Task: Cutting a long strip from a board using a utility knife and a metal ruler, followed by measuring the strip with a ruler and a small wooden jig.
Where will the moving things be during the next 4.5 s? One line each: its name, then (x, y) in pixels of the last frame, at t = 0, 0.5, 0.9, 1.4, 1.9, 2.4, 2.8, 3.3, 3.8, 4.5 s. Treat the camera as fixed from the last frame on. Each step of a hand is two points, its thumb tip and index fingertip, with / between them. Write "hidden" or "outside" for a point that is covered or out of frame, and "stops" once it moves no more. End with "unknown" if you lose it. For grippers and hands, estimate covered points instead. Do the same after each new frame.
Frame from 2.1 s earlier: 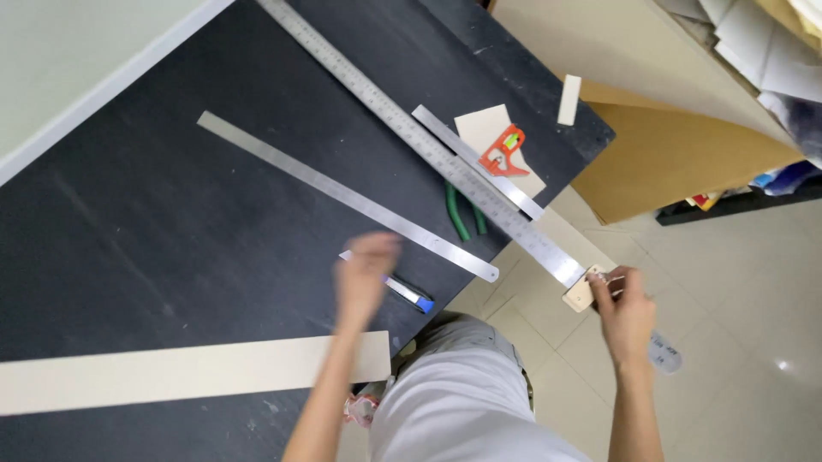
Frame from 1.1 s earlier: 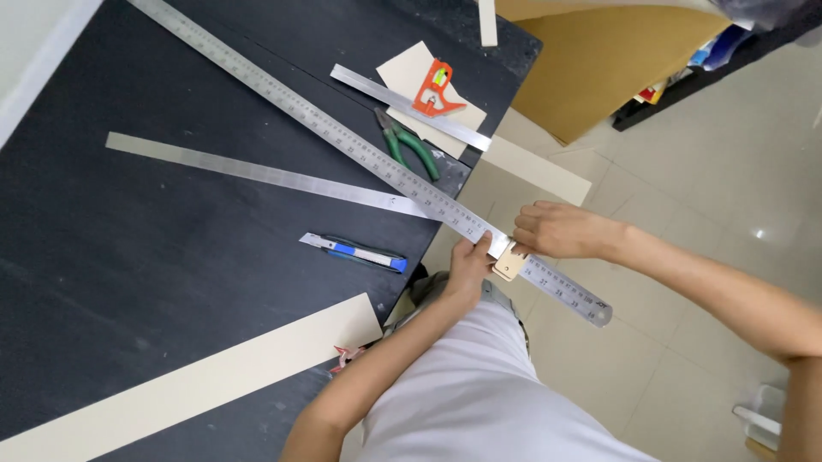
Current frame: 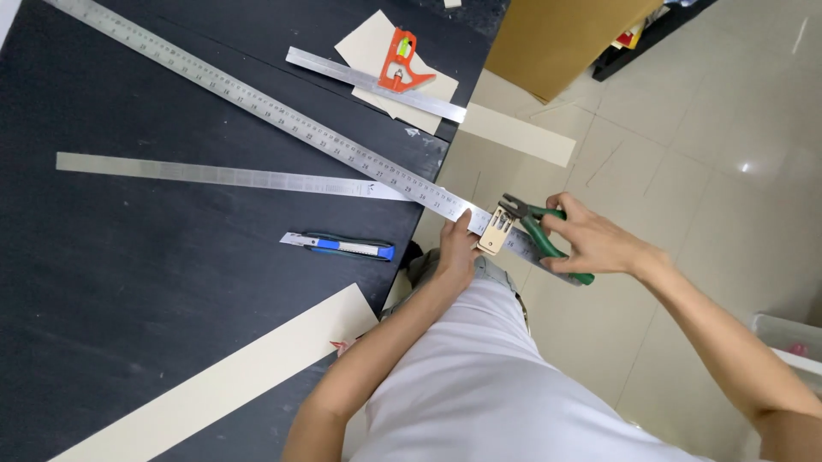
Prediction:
long wide steel ruler: (267, 109) (268, 117) (271, 120) (292, 131) (296, 128) (304, 124) (291, 123) (295, 126) (284, 121) (295, 132)
small slotted wooden jig: (497, 230) (492, 239) (487, 245) (492, 235) (490, 230) (494, 227) (492, 235) (489, 237) (492, 229) (487, 237)
green-handled pliers: (539, 234) (533, 233) (499, 184) (520, 138) (417, 25) (431, 44) (431, 44) (431, 44) (406, 23) (529, 202)
left hand: (470, 208)/(467, 208) (463, 213)/(463, 212) (456, 216)/(460, 217) (457, 214)/(462, 212) (456, 212)/(457, 204) (463, 201)/(468, 199) (458, 207)/(458, 208) (457, 207)/(459, 205) (458, 211)/(466, 207) (454, 214)/(452, 217)
right hand: (546, 268)/(547, 238) (560, 252)/(531, 222) (520, 182)/(480, 216) (530, 141)/(517, 117) (414, 48)/(400, 27) (501, 207)/(515, 210) (504, 218)/(509, 215) (489, 223)/(507, 217) (412, 59)/(431, 43) (533, 240)/(525, 206)

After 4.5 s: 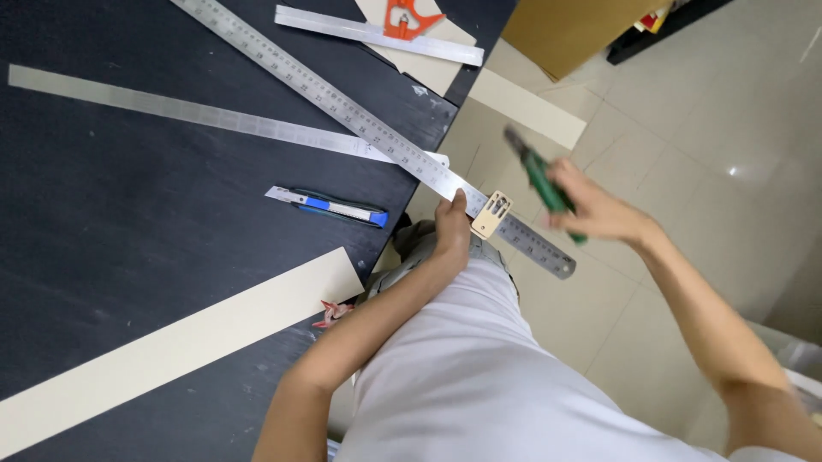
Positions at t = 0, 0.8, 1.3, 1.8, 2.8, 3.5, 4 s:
long wide steel ruler: (295, 74) (287, 97) (288, 95) (293, 99) (268, 71) (285, 59) (291, 67)
small slotted wooden jig: (491, 214) (485, 228) (486, 225) (483, 234) (485, 228) stops
green-handled pliers: (543, 181) (525, 237) (526, 222) (488, 170) hidden outside outside
left hand: (460, 186)/(456, 189) (454, 195)/(445, 198) (460, 192)/(448, 196) (456, 195)/(449, 194) (452, 204)/(453, 196) (461, 186)/(448, 190) (456, 191)/(457, 188)
right hand: (540, 222)/(536, 185) (535, 273)/(532, 242) (556, 248)/(532, 200) (487, 178)/(480, 188) outside (493, 206)/(506, 209) (500, 214)/(492, 217)

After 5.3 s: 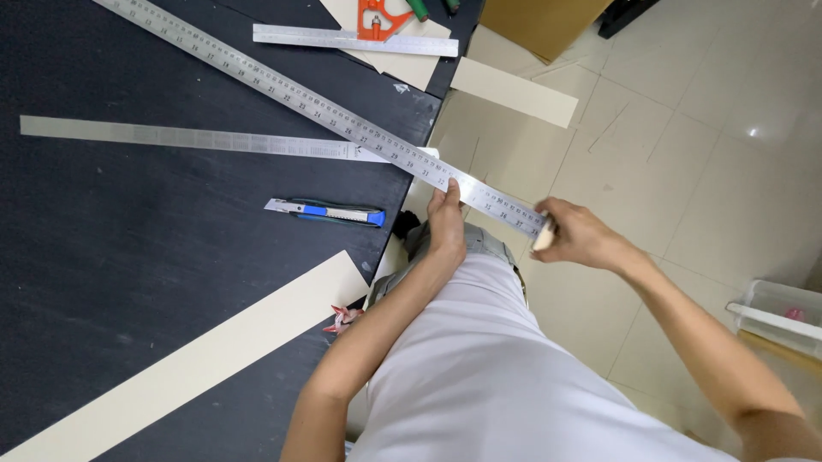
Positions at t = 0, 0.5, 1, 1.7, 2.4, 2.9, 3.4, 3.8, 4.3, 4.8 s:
long wide steel ruler: (275, 86) (257, 71) (268, 80) (227, 83) stops
small slotted wooden jig: (545, 234) (576, 241) (644, 277) (448, 154) (229, 290) (248, 326) (232, 318) (199, 311) (191, 328) (224, 299)
short steel ruler: hidden hidden hidden hidden hidden hidden hidden (299, 159) (303, 174) (273, 212)
left hand: (454, 178)/(458, 170) (459, 172)/(462, 165) (463, 167)/(465, 190) (426, 140)/(449, 145) (253, 284)/(217, 288) (261, 324)/(244, 330) (235, 314)/(224, 318) (216, 310)/(199, 312) (214, 321)/(181, 332) (199, 330)/(203, 315)
right hand: (539, 258)/(537, 214) (554, 264)/(564, 223) (638, 257)/(637, 251) (449, 151)/(445, 111) (6, 45)/(10, 76) unknown

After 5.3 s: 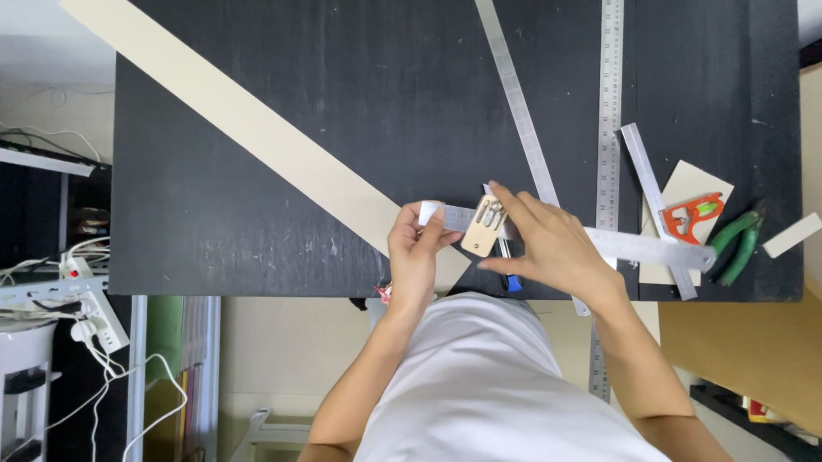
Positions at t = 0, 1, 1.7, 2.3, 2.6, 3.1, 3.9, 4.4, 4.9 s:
small slotted wooden jig: (484, 226) (523, 221) (534, 237) (538, 241) (535, 240) stops
short steel ruler: (591, 241) (657, 210) (700, 228) (705, 233) (701, 232) stops
left hand: (440, 214)/(443, 207) (463, 224)/(473, 213) (460, 248)/(479, 233) (470, 253)/(485, 234) stops
right hand: (483, 272)/(492, 190) (517, 259)/(517, 175) (513, 278)/(552, 185) (514, 283)/(553, 187) (513, 286)/(549, 188) (509, 284)/(545, 184) stops

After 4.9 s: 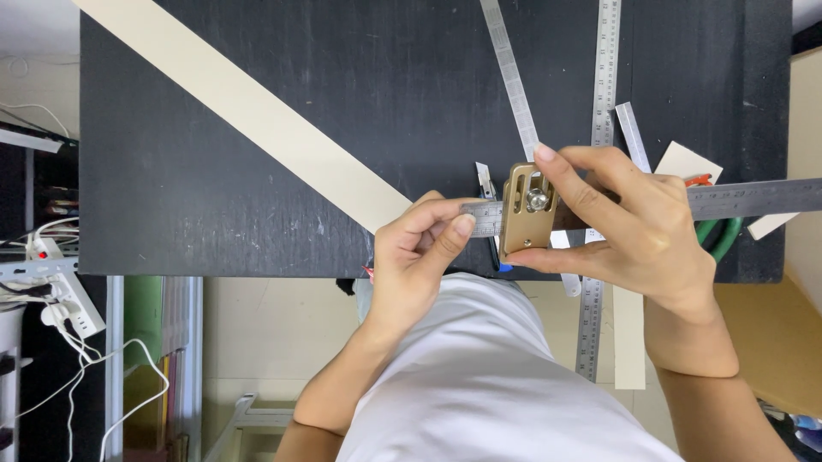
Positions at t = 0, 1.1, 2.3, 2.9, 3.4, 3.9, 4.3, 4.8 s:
small slotted wooden jig: (528, 210) (530, 211) (535, 212) (527, 206) (515, 194) (490, 197) (482, 198) (477, 198)
short steel ruler: (701, 201) (701, 199) (704, 200) (690, 195) (660, 192) (617, 196) (590, 196) (600, 198)
left hand: (468, 222)/(479, 205) (468, 220)/(483, 204) (472, 222)/(487, 207) (469, 216)/(485, 204) (504, 208)/(474, 199) (481, 198)/(455, 198) (475, 198)/(452, 196) (472, 196)/(450, 195)
right hand: (504, 257)/(543, 154) (509, 254)/(544, 153) (513, 256)/(551, 155) (503, 245)/(537, 148) (496, 231)/(519, 146) (494, 211)/(488, 154) (493, 194)/(484, 190) (469, 184)/(501, 178)

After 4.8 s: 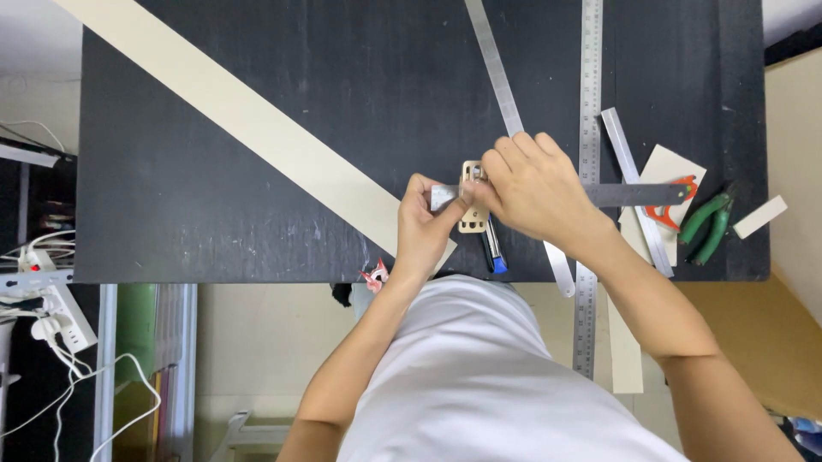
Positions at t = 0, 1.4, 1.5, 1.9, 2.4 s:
small slotted wooden jig: (473, 198) (320, 187) (273, 186) (120, 204) outside
short steel ruler: (591, 195) (411, 176) (339, 157) (108, 91) (40, 220)
left hand: (468, 196)/(447, 196) (315, 192)/(296, 193) (269, 195)/(247, 198) (127, 220)/(107, 242) outside
right hand: (465, 184)/(495, 178) (316, 174)/(347, 174) (272, 170)/(304, 179) (121, 194)/(144, 230) (17, 242)/(5, 223)

